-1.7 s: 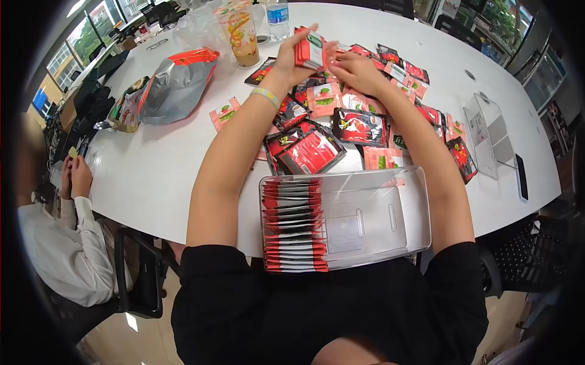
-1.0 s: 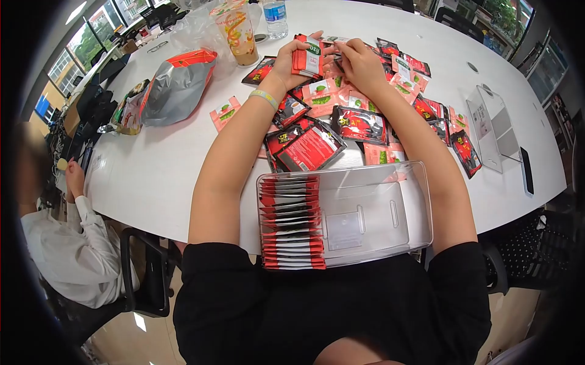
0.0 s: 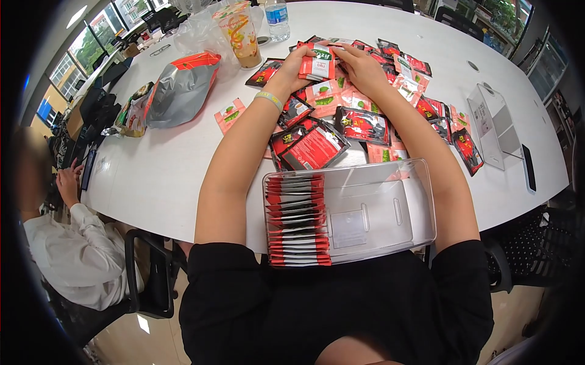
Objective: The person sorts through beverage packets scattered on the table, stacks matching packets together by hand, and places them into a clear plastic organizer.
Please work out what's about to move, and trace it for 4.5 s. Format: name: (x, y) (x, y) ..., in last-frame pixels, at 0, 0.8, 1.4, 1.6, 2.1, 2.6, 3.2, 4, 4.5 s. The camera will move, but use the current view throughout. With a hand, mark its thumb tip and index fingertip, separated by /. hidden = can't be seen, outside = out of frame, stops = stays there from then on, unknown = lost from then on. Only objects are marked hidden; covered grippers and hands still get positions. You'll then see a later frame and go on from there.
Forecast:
stack of red tea packets: (317, 63) (317, 63) (316, 63) (317, 63) (316, 63) (316, 64) (316, 64) (313, 59) (286, 43)
left hand: (314, 52)/(330, 44) (313, 52)/(327, 47) (314, 50)/(329, 43) (313, 49)/(330, 43) (313, 50)/(329, 43) (313, 50)/(328, 43) (312, 49)/(325, 50) (316, 37)/(324, 38) (286, 23)/(288, 24)
right hand: (341, 63)/(335, 50) (351, 58)/(346, 42) (344, 64)/(338, 51) (344, 63)/(340, 55) (344, 62)/(338, 54) (341, 66)/(335, 56) (340, 67)/(335, 57) (348, 56)/(351, 46) (332, 62)/(335, 43)

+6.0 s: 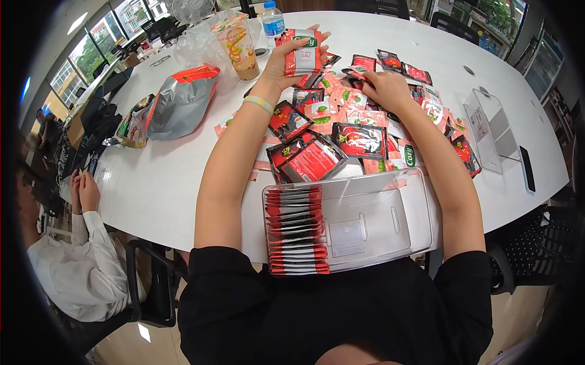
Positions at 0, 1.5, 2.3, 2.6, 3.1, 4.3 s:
stack of red tea packets: (303, 53) (316, 74) (313, 72) (319, 77) (330, 75) (354, 86)
small black and red coffee sachet: hidden (428, 79) (395, 67) hidden hidden hidden
left hand: (305, 40)/(317, 28) (325, 57)/(334, 62) (323, 55)/(329, 59) (331, 61)/(336, 63) (351, 77)/(343, 55) (373, 101)/(362, 63)
right hand: (364, 85)/(370, 80) (439, 69)/(438, 74) (383, 74)/(385, 63) (376, 98)/(379, 86) (378, 103)/(382, 94) (420, 138)/(415, 98)

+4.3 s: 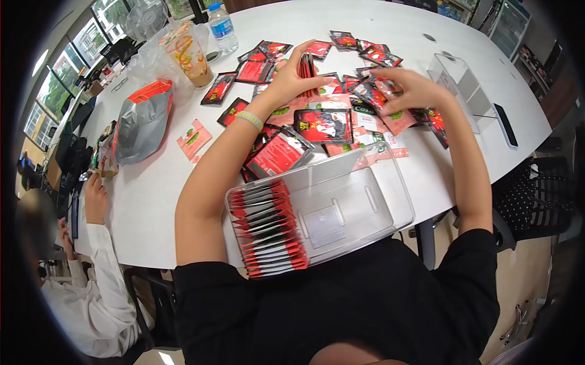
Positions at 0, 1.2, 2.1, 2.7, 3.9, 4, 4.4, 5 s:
stack of red tea packets: (307, 71) hidden (320, 72) (292, 58) (249, 121) (250, 123) (250, 121) (161, 105)
black and red coffee sachet: (323, 126) (323, 126) (323, 126) (319, 124) (332, 128) (331, 123) (332, 118) (331, 124)
black coffee sachet with red label: (277, 155) (277, 155) (277, 155) (277, 155) (277, 155) (277, 155) (277, 155) (261, 157)
black and red coffee sachet: hidden (421, 62) (378, 56) hidden hidden hidden hidden hidden
right hand: (385, 111)/(373, 72) (415, 66)/(413, 42) (399, 67)/(397, 58) (345, 143)/(331, 111) (313, 115)/(313, 90) (315, 111)/(325, 82) (318, 100)/(333, 70) (270, 166)/(244, 137)

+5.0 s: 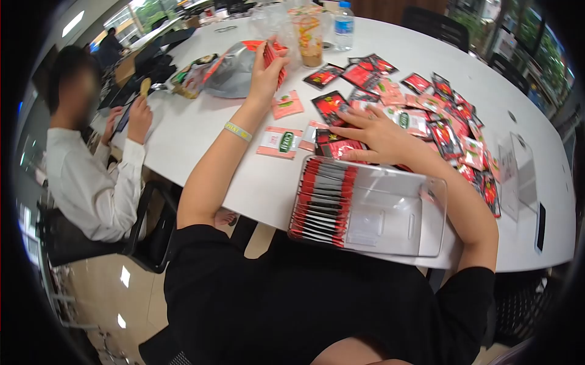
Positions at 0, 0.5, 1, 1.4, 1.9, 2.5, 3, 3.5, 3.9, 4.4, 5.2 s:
stack of red tea packets: (274, 62) (281, 76) (309, 93) (337, 93) (297, 79) (292, 86) (289, 85) (295, 80) stops
pair of black and red coffee sachets: hidden hidden hidden hidden hidden (386, 90) (421, 80) hidden hidden hidden hidden
large black and red coffee sachet: hidden hidden hidden hidden (342, 118) (334, 131) stops
left hand: (283, 57)/(272, 40) (288, 86)/(282, 57) (310, 107)/(311, 73) (338, 105)/(337, 74) (307, 75)/(290, 62) (300, 73)/(289, 68) (297, 72)/(292, 73) (301, 75)/(294, 75) (304, 74)/(296, 75) stops
right hand: (346, 158)/(335, 125) (371, 118)/(360, 101) (361, 136)/(363, 104) (372, 118)/(364, 98) (359, 140)/(367, 98) (390, 104)/(384, 85) (418, 86)/(425, 72) (367, 122)/(372, 96) (373, 116)/(374, 100) (370, 115)/(375, 96) (370, 114)/(387, 95)

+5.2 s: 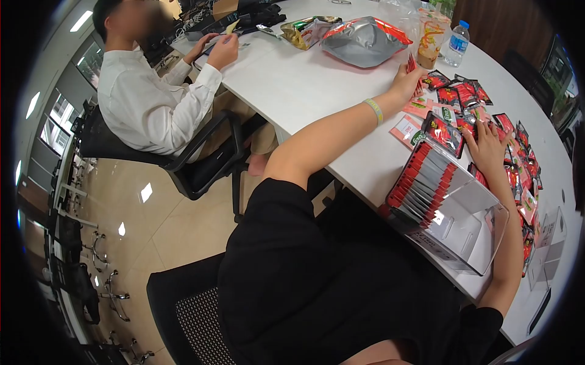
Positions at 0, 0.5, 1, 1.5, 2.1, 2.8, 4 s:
stack of red tea packets: (414, 73) (412, 73) (413, 77) (415, 78) (414, 78) (412, 80) (419, 84)
black and red coffee sachet: (478, 180) (478, 180) (478, 180) (478, 180) (478, 180) (478, 180) (495, 175)
left hand: (424, 70)/(416, 70) (422, 68)/(422, 77) (423, 71)/(422, 75) (424, 69)/(425, 77) (425, 72)/(424, 77) (426, 74)/(418, 64) (433, 80)/(426, 71)
right hand: (465, 131)/(481, 122) (466, 134)/(474, 123) (464, 138)/(472, 130) (467, 139)/(474, 134) (457, 115)/(457, 100) (479, 119)/(481, 120) (494, 196)/(507, 163)

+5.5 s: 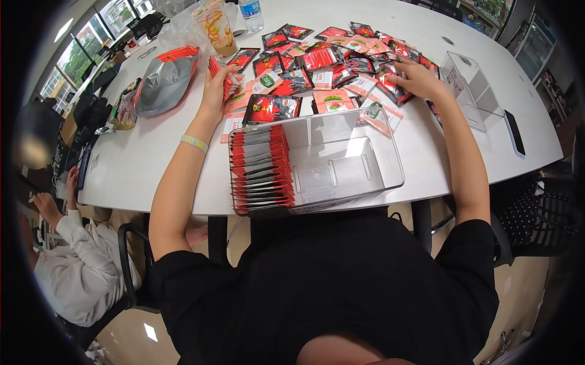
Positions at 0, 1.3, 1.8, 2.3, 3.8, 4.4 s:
stack of red tea packets: (225, 78) (228, 78) (237, 74) (264, 80) (276, 86) (263, 91)
red tea packet with green leaf: hidden (378, 64) (368, 72) (269, 77) hidden hidden
left hand: (230, 66)/(226, 64) (235, 64)/(228, 58) (257, 68)/(243, 52) (289, 93)/(261, 51) (286, 83)/(270, 55) (268, 89)/(262, 51)
right hand: (389, 84)/(398, 67) (394, 56)/(382, 52) (381, 52)/(376, 48) (270, 61)/(266, 57) (279, 110)/(268, 38) (277, 118)/(256, 66)

